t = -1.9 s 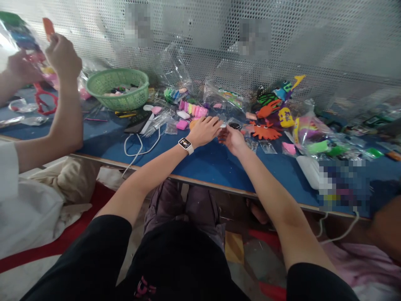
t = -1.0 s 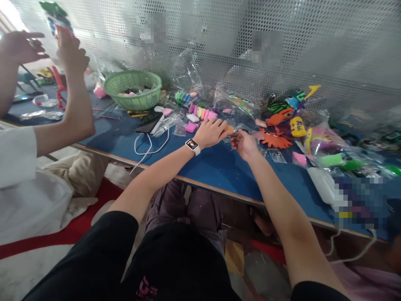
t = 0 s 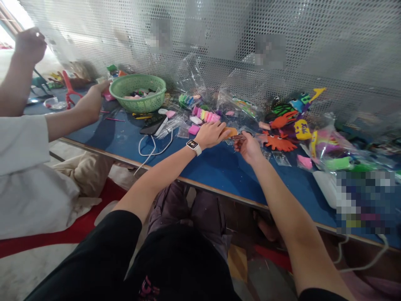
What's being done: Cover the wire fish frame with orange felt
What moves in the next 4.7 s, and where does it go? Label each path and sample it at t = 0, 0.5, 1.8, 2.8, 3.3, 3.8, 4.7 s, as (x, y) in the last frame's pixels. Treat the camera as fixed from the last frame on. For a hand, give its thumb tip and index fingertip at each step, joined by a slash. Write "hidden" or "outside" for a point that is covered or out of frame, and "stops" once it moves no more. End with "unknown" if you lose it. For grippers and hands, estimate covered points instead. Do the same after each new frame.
wire fish frame with orange covering: (223, 132) (225, 130) (226, 128) (227, 128) (225, 129) (224, 129) (229, 124)
left hand: (229, 130)/(223, 129) (224, 123)/(223, 120) (216, 115)/(217, 123) (213, 114)/(216, 122) (209, 112)/(215, 120) (205, 111)/(214, 121) (213, 112)/(215, 118)
right hand: (240, 127)/(236, 137) (243, 128)/(238, 136) (246, 122)/(238, 135) (245, 123)/(239, 136) (245, 124)/(238, 136) (246, 121)/(239, 136) (252, 120)/(243, 133)

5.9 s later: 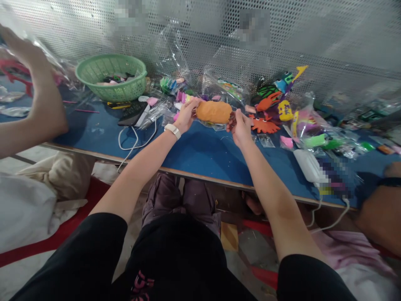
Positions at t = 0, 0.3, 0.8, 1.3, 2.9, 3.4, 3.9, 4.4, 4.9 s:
wire fish frame with orange covering: (214, 112) (213, 112) (208, 120) (207, 133) (215, 134) (207, 133) (211, 131) (208, 135) (209, 130)
left hand: (199, 98)/(200, 104) (201, 97)/(199, 105) (191, 85)/(198, 103) (207, 129)/(206, 120) unknown
right hand: (242, 103)/(229, 115) (240, 104)/(229, 116) (225, 112)/(226, 121) (219, 126)/(221, 134) (226, 128)/(223, 139) (228, 123)/(224, 135) (228, 123)/(224, 135) (230, 122)/(220, 133) (226, 131)/(224, 128)

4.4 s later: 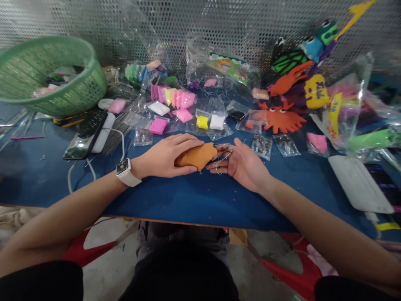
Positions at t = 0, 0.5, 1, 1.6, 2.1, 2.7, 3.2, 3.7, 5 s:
wire fish frame with orange covering: (196, 156) (199, 145) (198, 145) (200, 151) (198, 151) (199, 145) (198, 148) (196, 146) (193, 146)
left hand: (197, 172)/(204, 144) (190, 147)/(186, 119) (192, 146)/(192, 126) (194, 142)/(196, 132) (196, 155)/(196, 135) (192, 161)/(193, 131) (186, 132)/(193, 136) (186, 129)/(186, 141) (180, 126)/(181, 132)
right hand: (228, 136)/(215, 150) (225, 142)/(221, 139) (221, 145)/(220, 142) (215, 143)/(223, 150) (218, 146)/(222, 147) (222, 140)/(225, 142) (221, 143)/(222, 143) (219, 145)/(223, 145) (220, 148)/(221, 146)

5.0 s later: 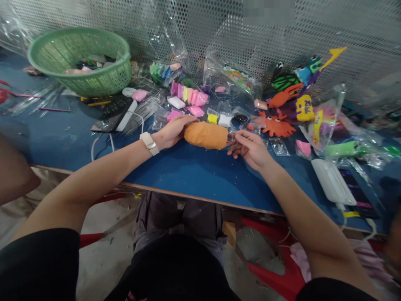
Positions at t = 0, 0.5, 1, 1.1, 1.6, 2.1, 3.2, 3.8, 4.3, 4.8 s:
wire fish frame with orange covering: (206, 135) (206, 136) (212, 132) (212, 132) (214, 132) (215, 131) (209, 138) (208, 140) (214, 130) (213, 134)
left hand: (197, 118)/(197, 123) (197, 119)/(198, 123) (200, 118)/(197, 122) (199, 123)/(198, 121) (199, 126)/(199, 122) (191, 126)/(197, 121) (200, 127)/(197, 129) (203, 122)/(199, 127) (203, 139)/(205, 117) (203, 145)/(205, 125)
right hand: (232, 136)/(230, 138) (229, 136)/(232, 140) (236, 129)/(237, 135) (236, 128)/(237, 135) (239, 127)/(239, 134) (239, 127)/(239, 133) (226, 140)/(227, 140) (222, 147)/(225, 143) (231, 138)/(231, 140) (232, 137)/(230, 138)

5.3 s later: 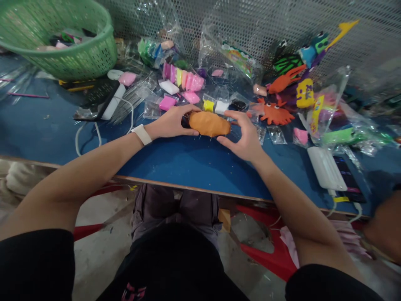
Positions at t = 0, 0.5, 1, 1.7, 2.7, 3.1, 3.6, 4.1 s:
wire fish frame with orange covering: (209, 125) (209, 124) (217, 127) (222, 130) (220, 130) (217, 129) stops
left hand: (198, 136)/(202, 114) (198, 136)/(201, 115) (214, 139)/(225, 123) (212, 140)/(228, 135) (217, 140)/(225, 142) (218, 142)/(225, 142) (221, 141)/(225, 143) (218, 143)/(228, 140)
right hand: (215, 139)/(220, 115) (228, 136)/(224, 125) (220, 136)/(220, 124) (226, 144)/(238, 146) (225, 140)/(237, 141) (225, 136)/(236, 140) (219, 141)/(233, 142) (219, 140)/(235, 140)

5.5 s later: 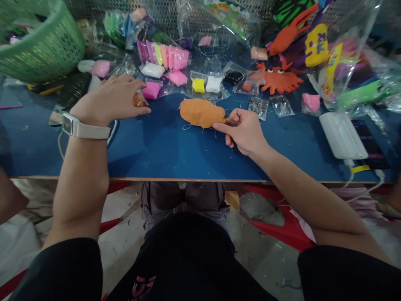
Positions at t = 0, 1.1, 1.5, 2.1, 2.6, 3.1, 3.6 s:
small clear packet of orange clay: (139, 99) (118, 55) (183, 76) (197, 86) (198, 89) (193, 83) (188, 102)
left hand: (150, 108)/(146, 87) (137, 66)/(125, 32) (183, 91)/(194, 62) (190, 104)/(202, 78) (193, 105)/(200, 82) (190, 103)/(201, 81) (192, 102)/(188, 110)
right hand: (206, 124)/(236, 120) (211, 86)/(231, 88) (187, 87)/(196, 78) (200, 91)/(206, 102) (200, 93)/(207, 107) (200, 91)/(205, 107) (195, 109)/(196, 120)

